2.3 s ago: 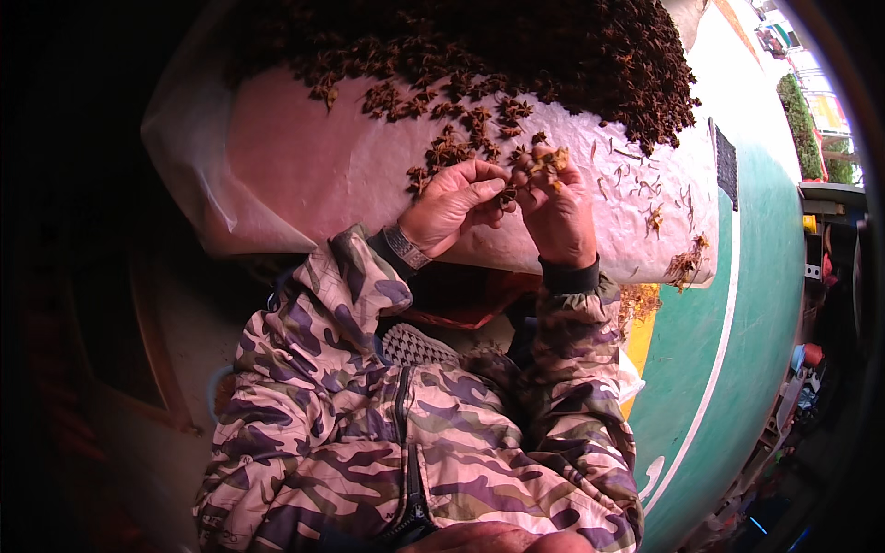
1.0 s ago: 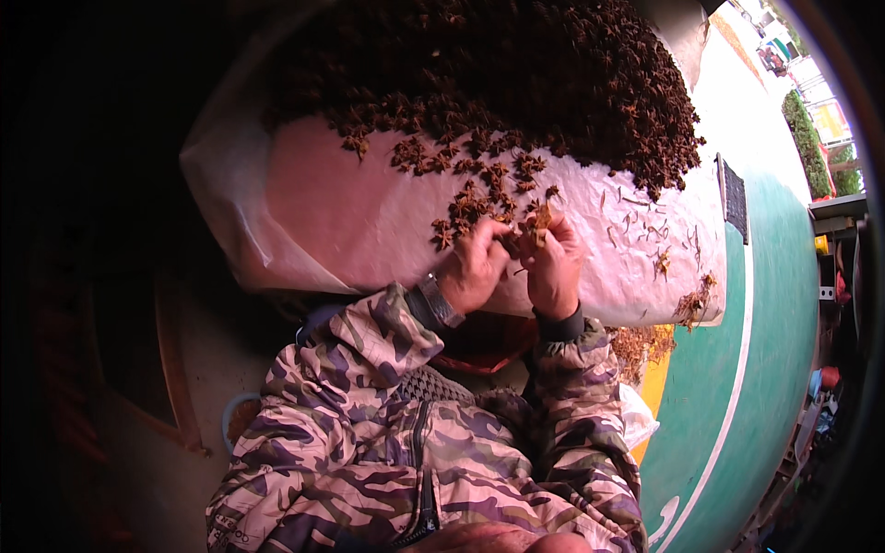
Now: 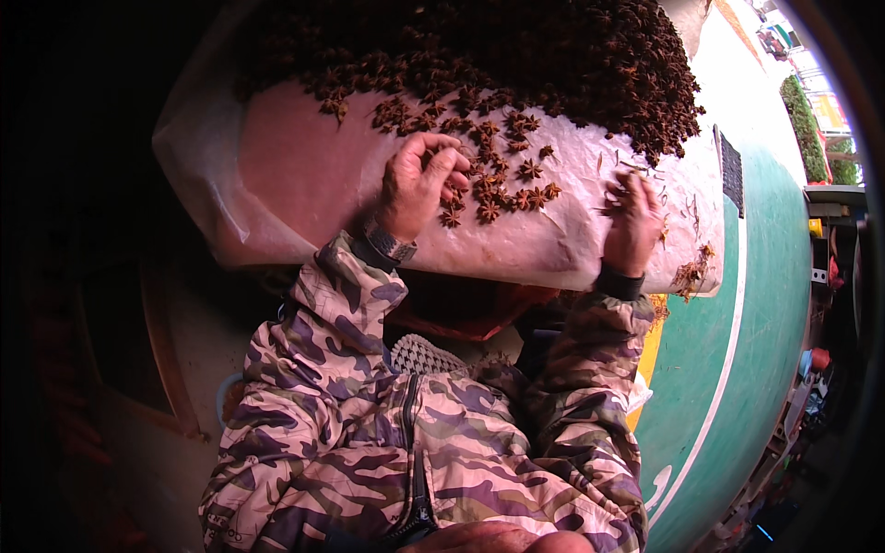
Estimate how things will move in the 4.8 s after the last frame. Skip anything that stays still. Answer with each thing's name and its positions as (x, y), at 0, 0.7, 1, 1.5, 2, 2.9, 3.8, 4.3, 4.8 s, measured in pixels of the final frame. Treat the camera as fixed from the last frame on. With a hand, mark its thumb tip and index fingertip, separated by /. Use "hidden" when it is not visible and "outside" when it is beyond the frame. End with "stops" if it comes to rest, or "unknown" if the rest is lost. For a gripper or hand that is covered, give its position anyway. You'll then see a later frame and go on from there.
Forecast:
handful of brown star anise: hidden hidden (461, 174) (456, 168) (447, 172) (442, 148) (462, 154) (457, 156) (449, 160)
left hand: (450, 149)/(457, 144) (469, 179)/(468, 157) (459, 177)/(462, 160) (475, 169)/(476, 152) (461, 169)/(451, 156) (455, 151)/(454, 141) (470, 160)/(476, 143) (477, 155)/(478, 147) (452, 140)/(459, 145)
right hand: (636, 177)/(628, 171) (487, 169)/(480, 154) (492, 176)/(492, 169) (486, 175)/(486, 165) (498, 150)/(500, 144) (555, 152)/(552, 145) (494, 159)/(487, 143) (485, 164)/(489, 159) (520, 139)/(519, 131)

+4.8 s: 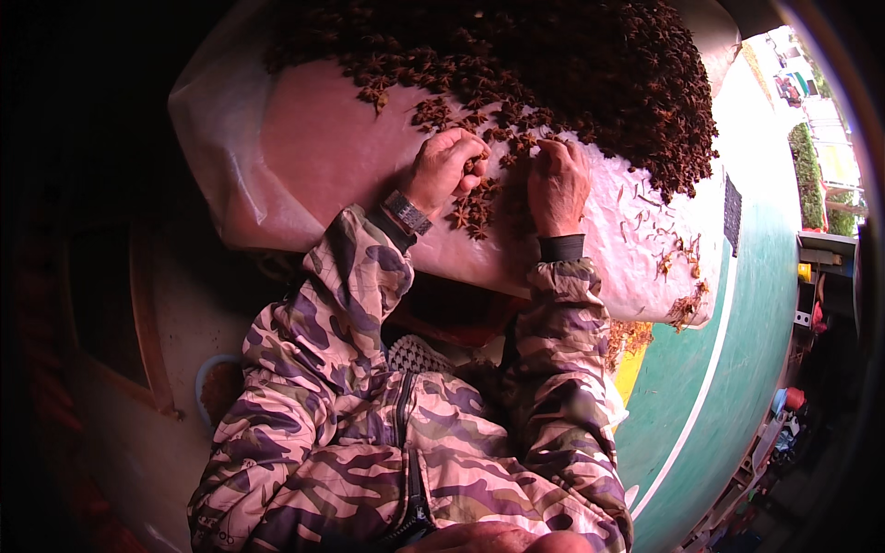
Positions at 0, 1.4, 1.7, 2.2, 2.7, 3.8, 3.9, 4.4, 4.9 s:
handful of brown star anise: (472, 165) hidden hidden (486, 164) (486, 168) (482, 185) (489, 198) (468, 171) (463, 177)
left hand: (477, 145)/(483, 151) (502, 175)/(490, 166) (487, 153)/(473, 147) (514, 172)/(512, 160) (508, 180)/(504, 163) (502, 165)/(512, 167) (510, 167)/(515, 175) (476, 145)/(481, 153) (471, 149)/(487, 157)
right hand: (541, 153)/(541, 146) (524, 171)/(527, 170) (516, 171)/(519, 170) (527, 169)/(527, 160) (501, 177)/(505, 170) (537, 183)/(534, 181) (534, 185)/(531, 184) (570, 190)/(570, 185) (558, 166)/(563, 160)

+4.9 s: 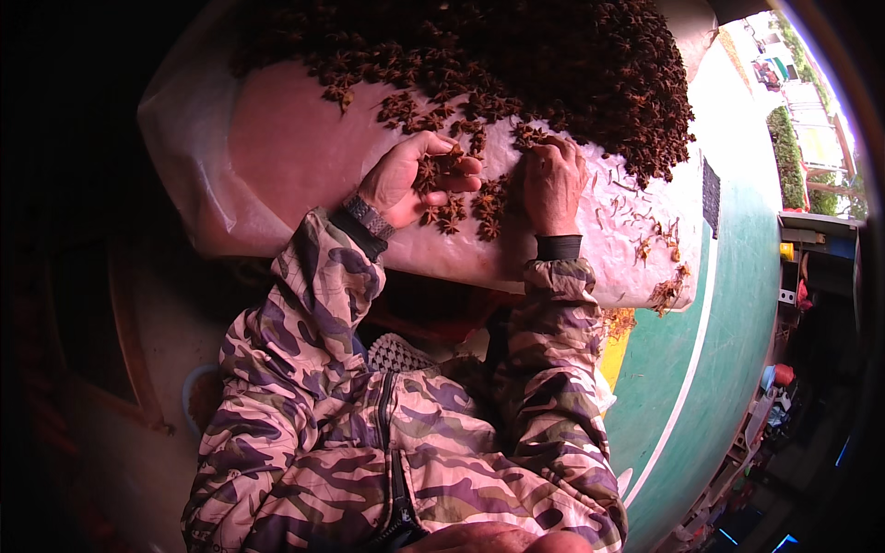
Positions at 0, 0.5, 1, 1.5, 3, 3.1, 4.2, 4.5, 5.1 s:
handful of brown star anise: (433, 170) (449, 164) (454, 174) (458, 185) (430, 163) (416, 155) (446, 169) (420, 151) (400, 153)
left hand: (441, 141)/(457, 149) (478, 162)/(486, 160) (480, 162)/(489, 165) (491, 188)/(474, 202) (451, 136)/(468, 150) (428, 125)/(448, 139) (469, 168)/(465, 165) (422, 117)/(428, 132) (408, 117)/(423, 121)
right hand: (530, 155)/(535, 149) (483, 188)/(488, 183) (499, 191)/(504, 188) (559, 176)/(561, 178) (544, 189)/(548, 183) (591, 189)/(596, 181) (480, 190)/(483, 183) (527, 179)/(530, 174) (450, 181)/(456, 169)

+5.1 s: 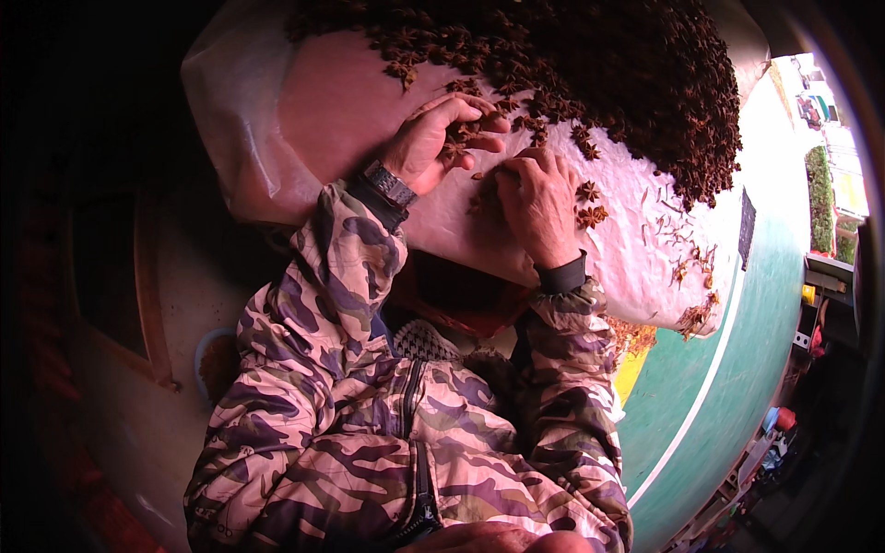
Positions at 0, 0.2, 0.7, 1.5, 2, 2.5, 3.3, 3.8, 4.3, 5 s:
handful of brown star anise: (459, 138) (472, 144) (487, 145) (457, 127) (472, 143) (482, 147) (485, 177) hidden hidden hidden
left hand: (472, 102)/(486, 109) (489, 116)/(494, 123) (523, 148)/(512, 154) (467, 99)/(476, 99) (494, 119)/(490, 121) (518, 159)/(515, 156) (490, 179)/(488, 170) (502, 206)/(497, 189) (502, 184)/(513, 164) (513, 193)/(516, 169)
right hand: (504, 174)/(511, 162) (512, 175)/(518, 166) (519, 166)/(529, 159) (494, 210)/(500, 204) (516, 190)/(524, 189) (534, 176)/(539, 169) (657, 212)/(669, 207) (553, 213)/(564, 204) (571, 206)/(573, 193) (555, 190)/(559, 188)

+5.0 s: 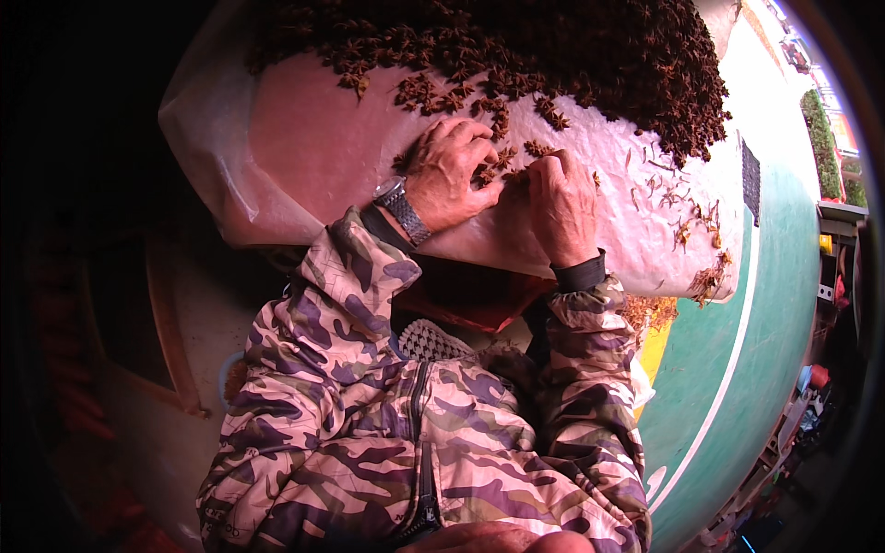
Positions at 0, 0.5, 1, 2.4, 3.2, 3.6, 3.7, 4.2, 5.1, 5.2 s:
cluster of whole star anise: hidden hidden (531, 184) (531, 184) (531, 184) (531, 184) (531, 184) (531, 184) (474, 174) (470, 171)
left hand: (495, 182)/(492, 157) (517, 182)/(529, 160) (511, 181)/(513, 166) (486, 171)/(495, 162) (536, 188)/(532, 177) (530, 184)/(519, 178) (528, 181)/(517, 179) (502, 168)/(481, 165) (419, 125)/(416, 112) (425, 129)/(427, 115)
right hand: (536, 171)/(540, 169) (533, 176)/(538, 168) (584, 176)/(584, 165) (585, 175)/(592, 159) (551, 175)/(545, 161) (541, 180)/(542, 165) (536, 182)/(538, 169) (659, 185)/(671, 183) (549, 164)/(555, 144) (536, 162)/(539, 137)

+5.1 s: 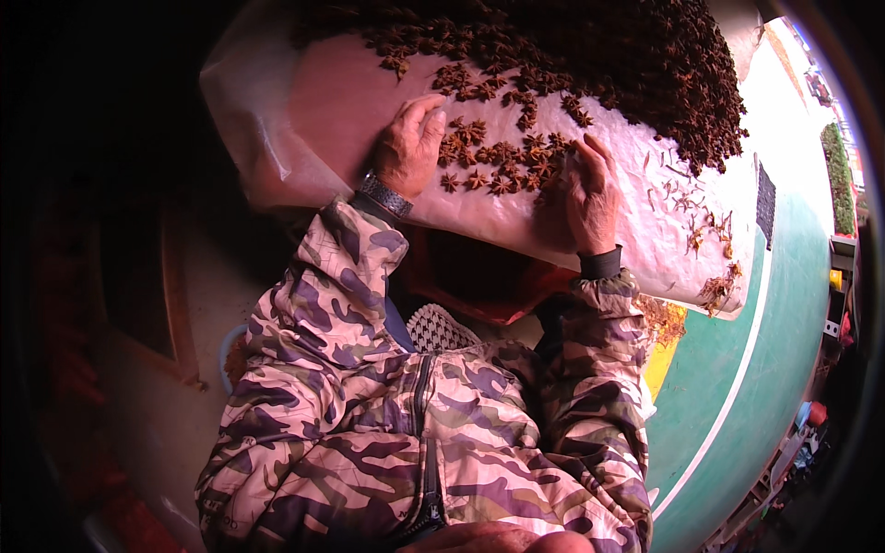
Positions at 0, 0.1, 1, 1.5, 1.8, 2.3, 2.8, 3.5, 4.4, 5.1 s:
cluster of whole star anise: (501, 160) (497, 158) (517, 212) hidden hidden hidden hidden hidden hidden hidden
small batch of brown star anise: hidden hidden hidden hidden (501, 57) (525, 142) (518, 160) (512, 160) (501, 133) (501, 133)
left hand: (443, 112)/(440, 100) (449, 117)/(451, 104) (502, 216)/(507, 191) (440, 59)/(408, 27) (531, 81)/(513, 35) (535, 168)/(543, 128) (521, 195)/(529, 163) (499, 137)/(502, 104) (547, 182)/(551, 154) (495, 129)/(515, 136)
right hand: (570, 162)/(577, 144) (557, 159)/(562, 135) (508, 216)/(517, 197) (482, 230)/(493, 217) (490, 219)/(499, 209) (548, 181)/(555, 174) (550, 164)/(563, 154) (560, 185)/(566, 178) stops

